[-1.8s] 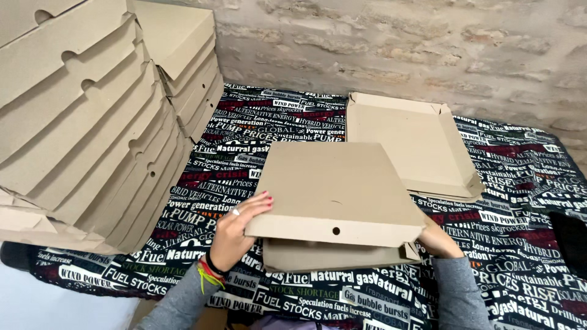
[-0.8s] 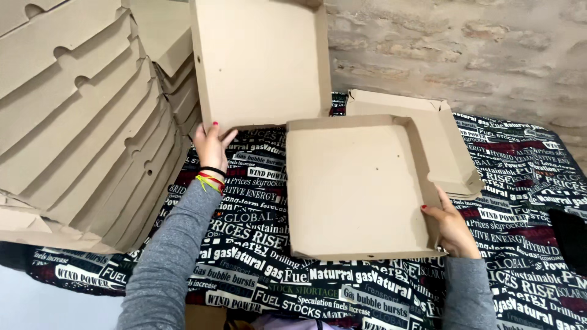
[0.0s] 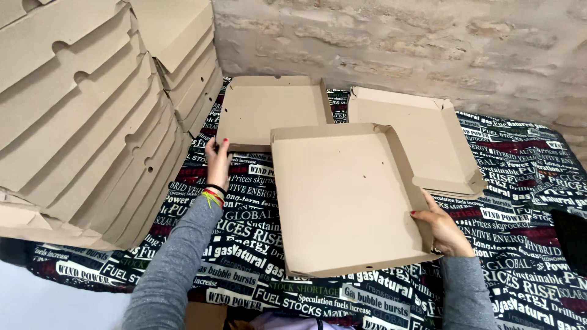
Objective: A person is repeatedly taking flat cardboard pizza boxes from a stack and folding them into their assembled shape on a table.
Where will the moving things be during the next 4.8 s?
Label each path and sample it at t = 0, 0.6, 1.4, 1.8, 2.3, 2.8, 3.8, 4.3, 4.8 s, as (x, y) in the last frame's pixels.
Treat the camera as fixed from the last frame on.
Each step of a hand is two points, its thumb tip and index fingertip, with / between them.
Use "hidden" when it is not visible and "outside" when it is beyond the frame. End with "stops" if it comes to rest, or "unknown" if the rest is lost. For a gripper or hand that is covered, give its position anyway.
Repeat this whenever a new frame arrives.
cardboard pizza box base: (349, 197) (336, 211) (332, 223) (325, 254) (325, 255) (329, 250) (340, 142) (349, 153) (322, 166)
left hand: (229, 138)/(218, 138) (269, 162)/(255, 140) (269, 164)/(271, 153) (277, 170)/(288, 166) (282, 175)/(289, 170) (284, 174)/(287, 170) (255, 154)/(256, 159) (243, 137)/(270, 141) (261, 156)/(255, 151)
right hand: (415, 213)/(420, 187) (402, 222)/(402, 196) (395, 224)/(400, 202) (392, 209)/(398, 182) (393, 207)/(387, 196) (403, 200)/(411, 180) (374, 210)/(385, 186) (404, 199)/(405, 187) (417, 191)/(411, 183)

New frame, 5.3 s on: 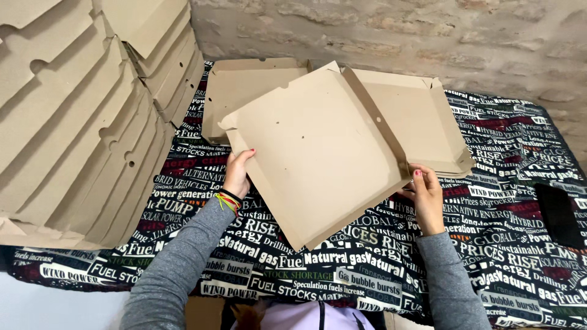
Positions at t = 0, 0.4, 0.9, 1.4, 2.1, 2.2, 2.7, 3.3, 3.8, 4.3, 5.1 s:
cardboard pizza box lid: (246, 82) (246, 82) (246, 82) (246, 82) (246, 82) (246, 82) (246, 82) (246, 82) (270, 95) (270, 155) (318, 214)
cardboard pizza box base: (315, 154) (319, 154) (337, 145) (393, 114) (403, 118) (403, 118) (403, 116) (404, 116) (408, 116) stops
left hand: (254, 147)/(247, 143) (259, 150)/(253, 145) (279, 150)/(273, 143) (356, 134)/(352, 135) (362, 163)/(368, 149) (363, 170)/(366, 151) (365, 176)/(367, 159) (364, 173)/(367, 157) (290, 141)/(292, 134) (319, 200)/(322, 195) (365, 166)/(368, 165)
right hand: (418, 170)/(413, 163) (411, 174)/(417, 173) (408, 175)/(410, 168) (455, 169)/(465, 161) (446, 173)/(461, 163) (447, 173)/(462, 162) (451, 165)/(463, 168) (437, 166)/(438, 162) (437, 166)/(437, 160) (361, 177)/(364, 160) (385, 171)/(377, 167)

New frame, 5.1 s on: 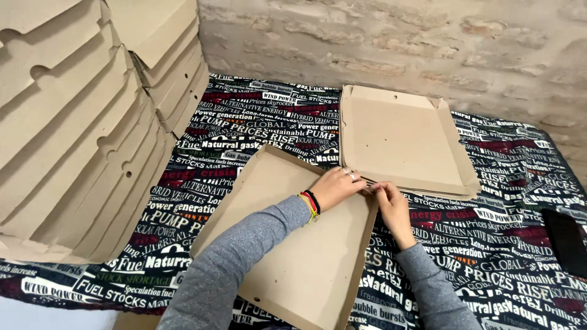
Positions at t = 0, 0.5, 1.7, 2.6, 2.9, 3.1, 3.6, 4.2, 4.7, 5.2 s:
cardboard pizza box lid: (293, 243) (298, 240) (324, 243) (321, 241) (317, 241) (317, 238) (319, 227) (360, 171) (357, 170) (341, 164)
left hand: (359, 185)/(362, 183) (348, 181)/(357, 173) (280, 160)/(280, 153) (268, 162)/(262, 168) (261, 160)/(258, 161) (263, 151)/(263, 151) (261, 126)/(275, 131) (268, 150)/(278, 139) (265, 147)/(273, 143) (232, 130)/(253, 136)
right hand: (378, 190)/(370, 186) (384, 190)/(384, 180) (400, 185)/(405, 175) (379, 195)/(393, 169) (377, 198)/(389, 170) (379, 196)/(392, 168) (387, 187)/(397, 170) (431, 182)/(443, 186) (427, 183)/(442, 180) (416, 178)/(422, 173)

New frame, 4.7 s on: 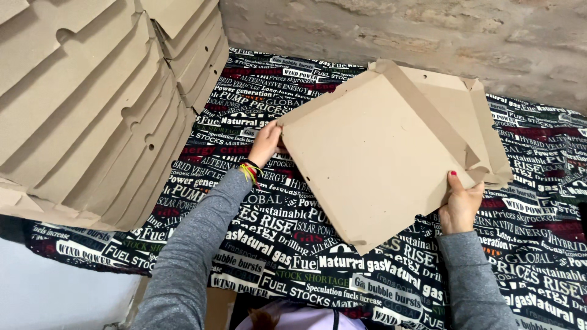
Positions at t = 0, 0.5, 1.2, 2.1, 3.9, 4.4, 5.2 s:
cardboard pizza box lid: (376, 156) (359, 150) (374, 135) (435, 123) (448, 118) stops
cardboard pizza box lid: hidden hidden hidden hidden outside outside (286, 32)
closed cardboard pizza box: hidden hidden hidden hidden outside (118, 10) (376, 124)
left hand: (280, 128)/(289, 124) (247, 110)/(269, 116) (307, 142)/(302, 123) (311, 146)/(315, 133) outside unknown
right hand: (451, 173)/(468, 170) (438, 167)/(446, 162) (415, 176)/(421, 168) (465, 165)/(466, 173) (371, 192)/(369, 175) stops

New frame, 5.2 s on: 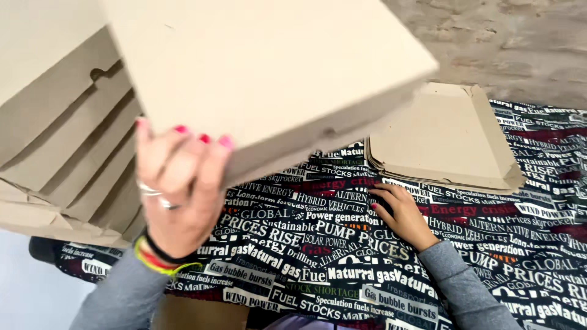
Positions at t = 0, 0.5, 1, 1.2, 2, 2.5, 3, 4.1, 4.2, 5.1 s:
cardboard pizza box lid: (266, 69) (344, 123) (292, 106) (293, 104) (292, 91) (307, 90) (360, 177) (358, 206) (361, 208) (367, 225)
cardboard pizza box base: hidden (335, 182) (291, 155) (292, 152) (301, 150) (308, 148) (345, 239) hidden hidden hidden
closed cardboard pizza box: (307, 156) (331, 190) (290, 163) (287, 104) stops
left hand: (214, 142)/(220, 132) (268, 152)/(281, 146) (263, 171)/(244, 128) (266, 163)/(245, 124) (305, 138)/(307, 112) (319, 138)/(326, 129) (348, 246)/(360, 210) (300, 188)/(289, 168) (300, 190)/(290, 173) (275, 193)/(301, 165)
right hand: (373, 205)/(369, 192) (375, 208)/(372, 195) (373, 208)/(369, 194) (373, 207)/(369, 194) (374, 207)/(370, 194) (394, 192)/(390, 176) (425, 192)/(443, 168) (409, 196)/(413, 188) (412, 197)/(413, 192) (439, 183)/(418, 192)

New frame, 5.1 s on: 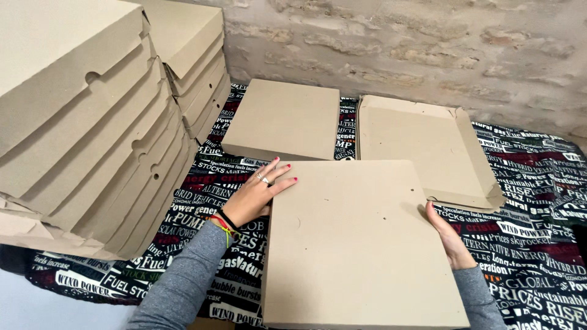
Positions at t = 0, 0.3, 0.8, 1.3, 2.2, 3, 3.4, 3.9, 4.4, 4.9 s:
cardboard pizza box lid: (358, 240) (363, 243) (376, 244) (355, 117) (298, 113) stops
cardboard pizza box base: hidden hidden (369, 327) (351, 271) (351, 267) (351, 269) (350, 251) (351, 245) (339, 254) (335, 257)
left hand: (267, 205)/(294, 178) (276, 224)/(296, 181) (280, 225)/(294, 180) (262, 160)/(263, 168) (268, 173)/(248, 156) (288, 205)/(291, 187) (272, 181)/(276, 175) (274, 177)/(277, 167) (265, 174)/(270, 173) (267, 179)/(268, 184)
right hand: (428, 201)/(407, 208) (437, 203)/(413, 206) (439, 214)/(417, 200) (412, 209)/(410, 195) (403, 231)/(397, 193) (407, 212)/(412, 186) (421, 207)/(420, 185) (412, 211)/(413, 193) (401, 217)/(401, 198) (392, 221)/(392, 208)

